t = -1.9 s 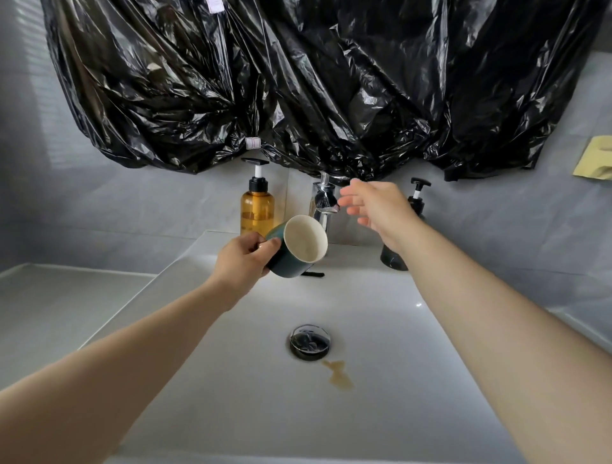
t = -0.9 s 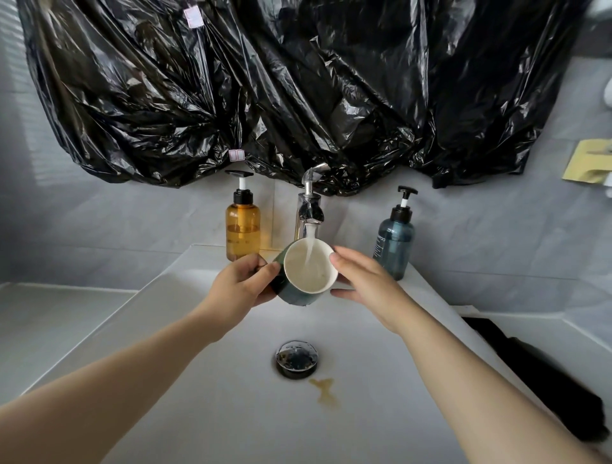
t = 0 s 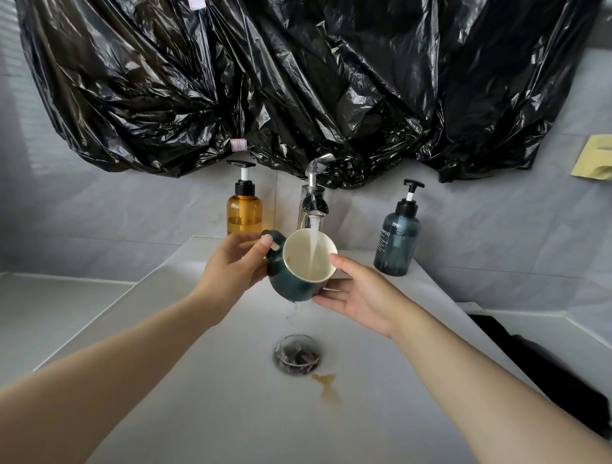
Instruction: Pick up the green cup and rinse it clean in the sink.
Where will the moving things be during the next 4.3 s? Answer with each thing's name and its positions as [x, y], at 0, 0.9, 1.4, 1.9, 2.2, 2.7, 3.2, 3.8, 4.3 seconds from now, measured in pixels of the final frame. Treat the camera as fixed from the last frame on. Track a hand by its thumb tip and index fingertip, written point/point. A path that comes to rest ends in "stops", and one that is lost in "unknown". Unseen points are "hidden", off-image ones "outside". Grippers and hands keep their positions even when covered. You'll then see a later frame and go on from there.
green mug with white interior: [302, 265] [297, 266] [303, 265] [292, 280] [298, 267] [292, 268] [286, 283] [296, 289] [282, 288]
left hand: [274, 239]/[268, 238] [286, 257]/[287, 244] [298, 254]/[291, 250] [284, 242]/[279, 250] [291, 242]/[283, 250] [280, 249]/[281, 245] [277, 254]/[271, 258] [282, 258]/[279, 271] [275, 254]/[269, 261]
right hand: [325, 258]/[315, 261] [323, 262]/[308, 275] [326, 256]/[308, 266] [326, 259]/[313, 269] [333, 251]/[318, 267] [323, 277]/[310, 276] [299, 302]/[290, 311] [319, 267]/[301, 282] [321, 178]/[316, 147]

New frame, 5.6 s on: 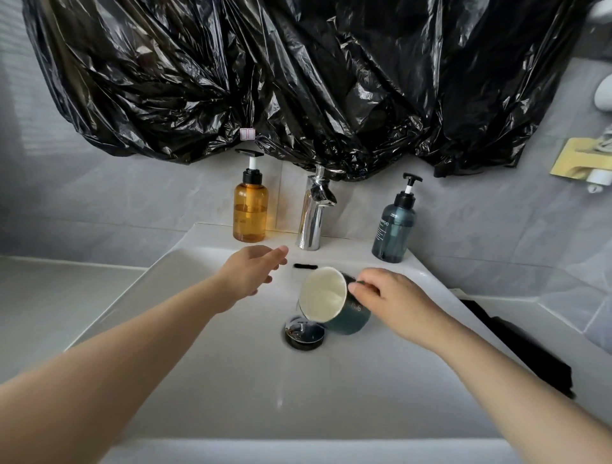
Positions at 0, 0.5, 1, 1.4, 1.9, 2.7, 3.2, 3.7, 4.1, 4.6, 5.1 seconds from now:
green mug with white interior: [333, 300] [370, 245] [372, 224] [334, 248] [304, 242] [319, 242] [319, 250] [318, 248] [324, 252] [329, 251] [323, 251]
left hand: [284, 243]/[288, 261] [285, 241]/[289, 263] [288, 241]/[292, 264] [320, 269]/[308, 231] [317, 248]/[298, 234] [328, 231]/[311, 245] [302, 233]/[313, 256] [303, 232]/[314, 261] [318, 237]/[318, 253] [313, 242]/[315, 244] [312, 233]/[319, 259]
right hand: [349, 282]/[370, 298] [387, 258]/[401, 263] [392, 236]/[405, 245] [370, 238]/[369, 253] [358, 208]/[349, 219] [355, 177]/[348, 177] [347, 240]/[349, 256] [354, 250]/[352, 256] [348, 240]/[332, 256] [342, 231]/[330, 246] [338, 230]/[324, 240]

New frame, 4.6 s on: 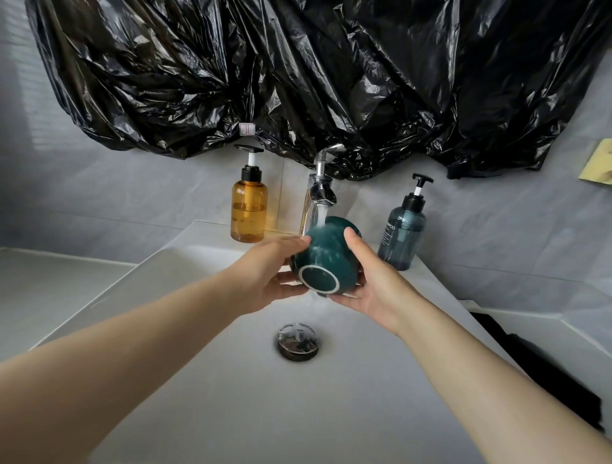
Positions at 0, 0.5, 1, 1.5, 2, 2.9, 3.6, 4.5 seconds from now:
green mug with white interior: [326, 255] [321, 254] [323, 259] [327, 259] [336, 260] [319, 263] [308, 266] [314, 265]
chrome faucet lever: [329, 153] [329, 153] [329, 153] [329, 153] [329, 153] [329, 153] [329, 150] [329, 170]
left hand: [309, 244]/[312, 247] [308, 235]/[316, 263] [299, 247]/[299, 261] [312, 246]/[306, 264] [299, 231]/[319, 256] [310, 241]/[305, 265] [313, 245]/[294, 255] [323, 251]/[302, 246]
right hand: [341, 234]/[328, 249] [337, 232]/[322, 243] [327, 233]/[322, 251] [340, 232]/[327, 243] [352, 231]/[333, 248] [344, 243]/[331, 260] [341, 159]/[346, 129] [350, 244]/[351, 266]

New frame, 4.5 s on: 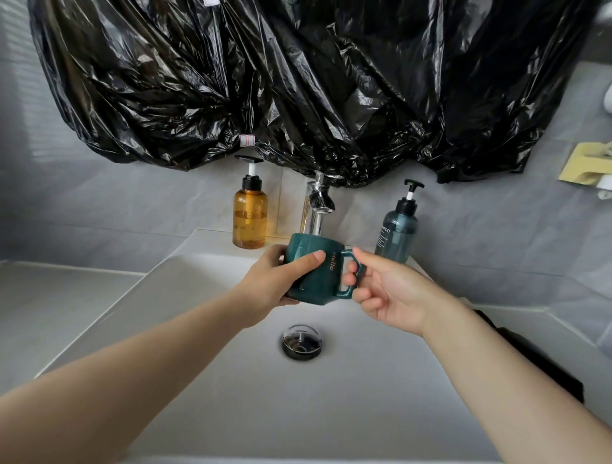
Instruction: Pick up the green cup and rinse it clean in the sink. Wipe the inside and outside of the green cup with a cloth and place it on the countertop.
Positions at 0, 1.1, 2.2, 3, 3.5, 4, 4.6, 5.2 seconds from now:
green mug with white interior: [316, 269] [385, 221] [335, 277] [366, 297] [365, 305] [367, 301] [313, 260] [289, 269]
pink patterned cloth: hidden outside outside outside outside outside [399, 251] [333, 286]
left hand: [324, 256]/[303, 252] [278, 258]/[274, 278] [335, 295]/[328, 254] [380, 305]/[345, 282] [385, 314]/[346, 288] [385, 308]/[346, 286] [288, 234]/[314, 255] [287, 245]/[300, 257]
right hand: [349, 249]/[350, 269] [410, 259]/[433, 263] [387, 278]/[388, 302] [589, 379]/[574, 381] outside outside [407, 233]/[396, 211] [336, 279]/[319, 246]

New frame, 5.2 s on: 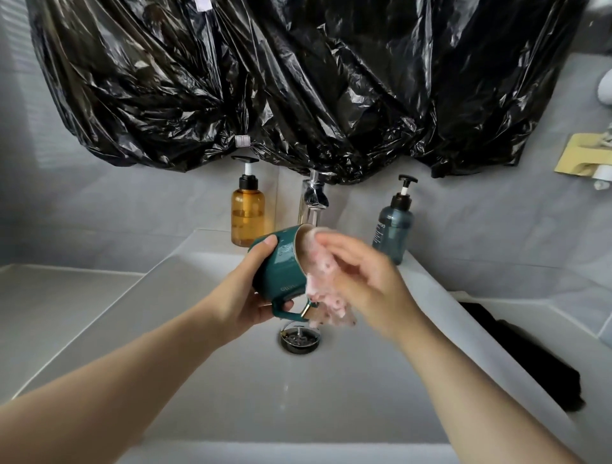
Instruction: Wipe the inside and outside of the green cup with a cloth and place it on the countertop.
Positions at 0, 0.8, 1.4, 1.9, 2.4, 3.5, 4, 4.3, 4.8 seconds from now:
green mug with white interior: [283, 264] [273, 245] [292, 266] [274, 245] [275, 246] [279, 266] [275, 279] [279, 279] [277, 272]
pink patterned cloth: [325, 279] [315, 262] [326, 285] [319, 268] [309, 286] [310, 285] [293, 300] [289, 301] [294, 293]
left hand: [280, 240]/[295, 252] [264, 227]/[286, 234] [289, 254]/[303, 257] [270, 234]/[281, 230] [269, 232]/[283, 232] [274, 224]/[295, 251] [268, 240]/[280, 253] [273, 239]/[279, 251] [261, 237]/[285, 246]
right hand: [328, 272]/[311, 240] [315, 281]/[308, 235] [297, 305]/[307, 316] [313, 278]/[328, 228] [300, 288]/[291, 263] [281, 307]/[292, 298] [277, 321]/[283, 304] [270, 327]/[279, 318] [278, 312]/[280, 306]

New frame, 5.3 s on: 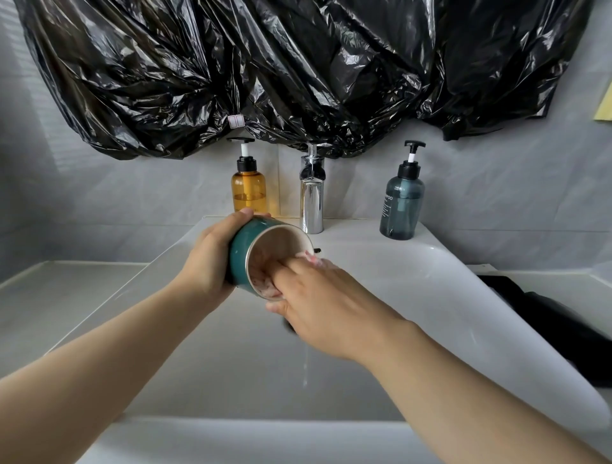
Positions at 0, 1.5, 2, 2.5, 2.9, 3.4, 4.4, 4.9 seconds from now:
pink patterned cloth: [285, 273] [284, 288] [285, 272] [291, 274] [284, 279] [300, 270] [289, 277] [279, 284]
left hand: [254, 208]/[271, 220] [262, 216]/[284, 230] [249, 205]/[278, 215] [269, 210]/[283, 228] [259, 211]/[277, 228] [254, 216]/[280, 228] [272, 217]/[273, 228] [254, 208]/[270, 218]
right hand: [263, 297]/[275, 286] [256, 317]/[289, 306] [259, 287]/[287, 301] [268, 290]/[291, 293] [253, 289]/[279, 309] [289, 291]/[305, 306] [287, 295]/[290, 303] [257, 297]/[281, 310]

